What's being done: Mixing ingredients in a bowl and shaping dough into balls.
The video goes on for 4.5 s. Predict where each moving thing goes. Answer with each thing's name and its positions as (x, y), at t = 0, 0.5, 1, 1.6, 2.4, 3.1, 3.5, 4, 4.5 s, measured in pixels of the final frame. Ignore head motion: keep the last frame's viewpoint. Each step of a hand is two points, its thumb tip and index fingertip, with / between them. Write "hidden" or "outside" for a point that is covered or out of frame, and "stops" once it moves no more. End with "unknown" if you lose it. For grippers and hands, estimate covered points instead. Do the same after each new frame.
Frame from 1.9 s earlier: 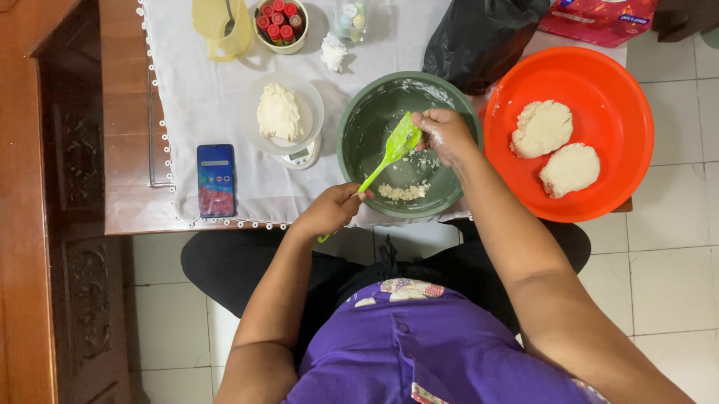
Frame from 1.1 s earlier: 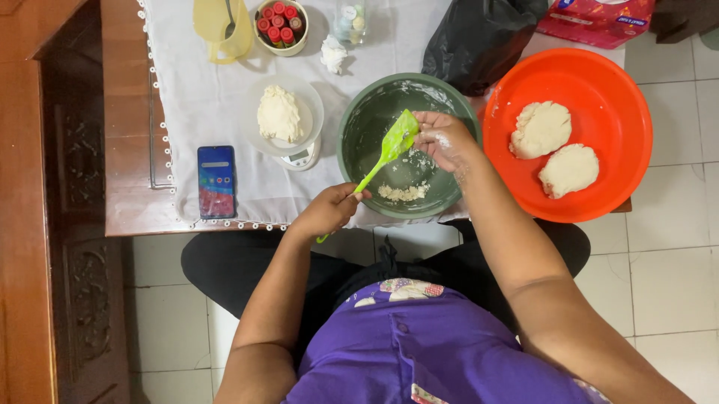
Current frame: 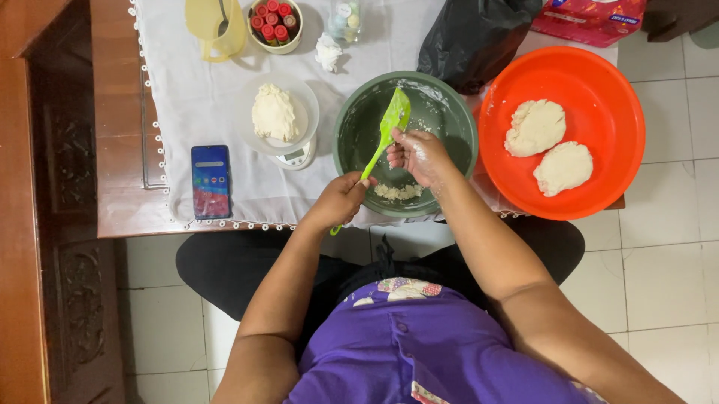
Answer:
lime green spatula: (377, 155) (374, 149) (373, 153) (384, 157) (386, 169) (383, 171) (381, 169) (383, 165) (381, 150)
left hand: (362, 183)/(372, 185) (366, 174)/(378, 177) (369, 174)/(381, 177) (376, 182)/(384, 186) (375, 194)/(379, 199) (371, 194)/(372, 205) (365, 196)/(376, 200) (368, 191)/(379, 195) (371, 181)/(370, 180)
right hand: (396, 129)/(397, 139) (384, 144)/(382, 146) (409, 134)/(403, 136) (407, 119)/(403, 125) (391, 155)/(386, 128) (400, 144)/(408, 121) (428, 104)/(423, 91) (420, 123)/(416, 102) (386, 137)/(393, 138)

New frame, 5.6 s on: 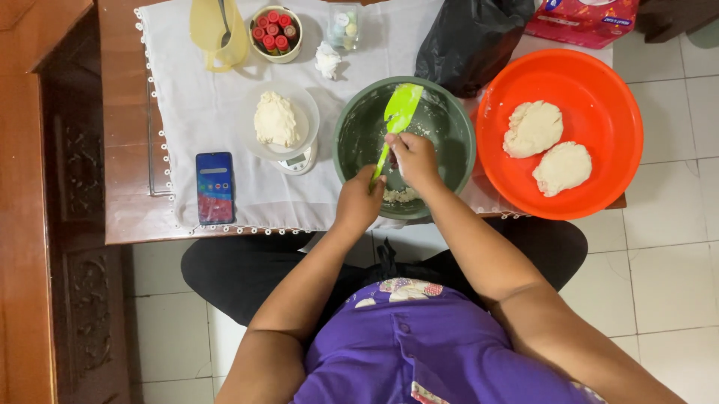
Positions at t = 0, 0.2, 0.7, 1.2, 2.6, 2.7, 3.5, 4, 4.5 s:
lime green spatula: (386, 146) (386, 147) (396, 133) (393, 133) (380, 139) (382, 140) (388, 147) (388, 149) (376, 148)
left hand: (382, 182)/(379, 171) (383, 183)/(376, 173) (384, 179)/(386, 164) (381, 179)/(391, 174) (371, 183)/(379, 180) (373, 183)/(380, 180) (370, 189)/(378, 186) (366, 190)/(374, 187) (356, 189)/(364, 186)
right hand: (390, 134)/(390, 153) (406, 126)/(399, 137) (398, 140)/(393, 144) (410, 124)/(402, 130) (424, 130)/(421, 115) (411, 125)/(415, 114) (420, 105)/(429, 87) (435, 96)/(430, 98) (430, 108)/(439, 117)

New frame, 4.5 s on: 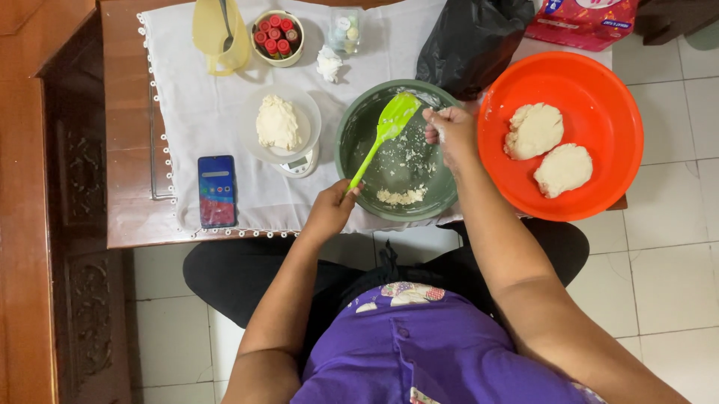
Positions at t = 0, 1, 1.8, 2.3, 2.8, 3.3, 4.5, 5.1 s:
lime green spatula: (373, 150) (377, 151) (377, 142) (386, 146) (386, 144) (379, 140) (386, 146) (388, 165)
left hand: (354, 192)/(362, 189) (360, 193)/(368, 188) (366, 185)/(371, 181) (375, 192)/(384, 189) (372, 190)/(380, 186) (369, 184)/(364, 178) (368, 180)/(384, 188) (362, 196)/(374, 205)
right hand: (427, 109)/(436, 118) (412, 111)/(421, 116) (393, 125)/(401, 135) (403, 120)/(394, 134) (405, 113)/(405, 123) (407, 124)/(406, 118) (400, 120)/(403, 127) (398, 141)/(402, 111)

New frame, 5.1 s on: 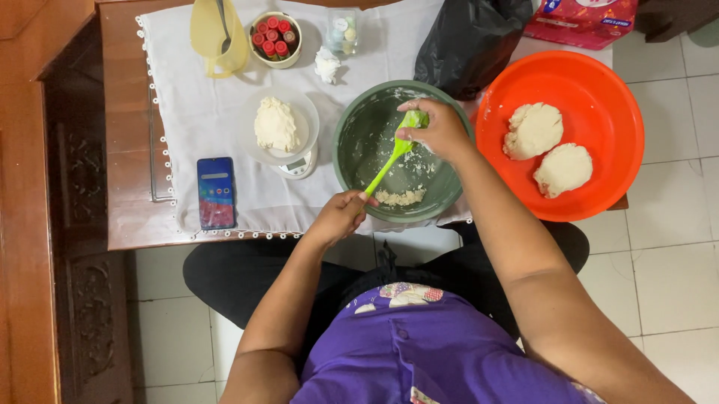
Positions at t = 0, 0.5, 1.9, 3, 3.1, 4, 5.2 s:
lime green spatula: (388, 165) (382, 165) (384, 176) (363, 164) (363, 162) (377, 168) (376, 157)
left hand: (362, 195)/(374, 205) (353, 197)/(364, 206) (352, 200)/(361, 214) (337, 194)/(347, 205) (336, 193)/(346, 204) (355, 197)/(362, 209) (358, 188)/(368, 197)
right hand: (397, 141)/(402, 111) (423, 99)/(421, 102) (407, 115)/(410, 131) (419, 135)/(427, 140) (425, 145)/(414, 131) (380, 150)/(392, 117) (417, 106)/(415, 104)

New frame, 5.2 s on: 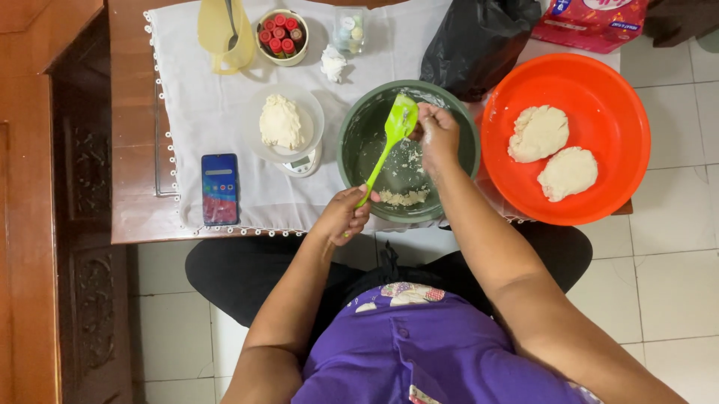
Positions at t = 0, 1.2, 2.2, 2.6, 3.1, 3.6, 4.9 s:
lime green spatula: (383, 156) (377, 160) (378, 157) (374, 152) (500, 77) (525, 72) (504, 78)
large white dough lump: (539, 134) (539, 134) (539, 134) (539, 134) (539, 134) (539, 134) (523, 127)
left hand: (364, 187)/(374, 196) (363, 194)/(360, 192) (362, 192)/(359, 191) (358, 189)/(355, 185) (449, 110)/(459, 92) (479, 82)/(489, 64) (340, 176)/(330, 166)
right hand: (426, 106)/(423, 103) (446, 109)/(433, 136) (435, 106)/(430, 117) (419, 142)/(421, 130) (375, 174)/(384, 164) (385, 173)/(387, 181) (523, 124)/(549, 120)

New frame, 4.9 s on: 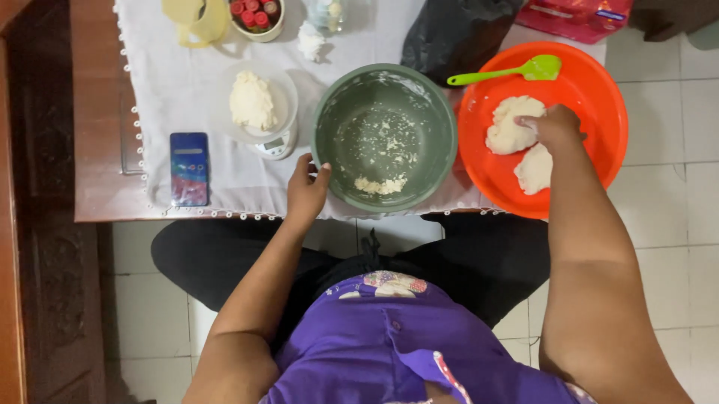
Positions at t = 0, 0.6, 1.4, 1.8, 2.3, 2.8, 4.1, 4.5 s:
large white dough lump: (515, 125) (499, 132) (417, 133) (378, 141) (375, 135) (399, 132) (498, 116) (500, 119)
small white dough piece: hidden hidden hidden hidden hidden (344, 121) (367, 174) (371, 178)
left hand: (329, 166)/(319, 156) (320, 166)/(313, 158) (387, 171)/(369, 108) (375, 137)/(367, 127) (381, 140)/(358, 128) (357, 129)/(339, 116) (380, 158)/(370, 138) (379, 159)/(369, 139)
right hand: (515, 121)/(541, 118) (493, 133)/(520, 116) (422, 149)/(422, 97) (382, 146)/(389, 85) (380, 149)/(387, 123) (390, 138)/(406, 120) (499, 103)/(517, 97) (554, 154)/(578, 141)

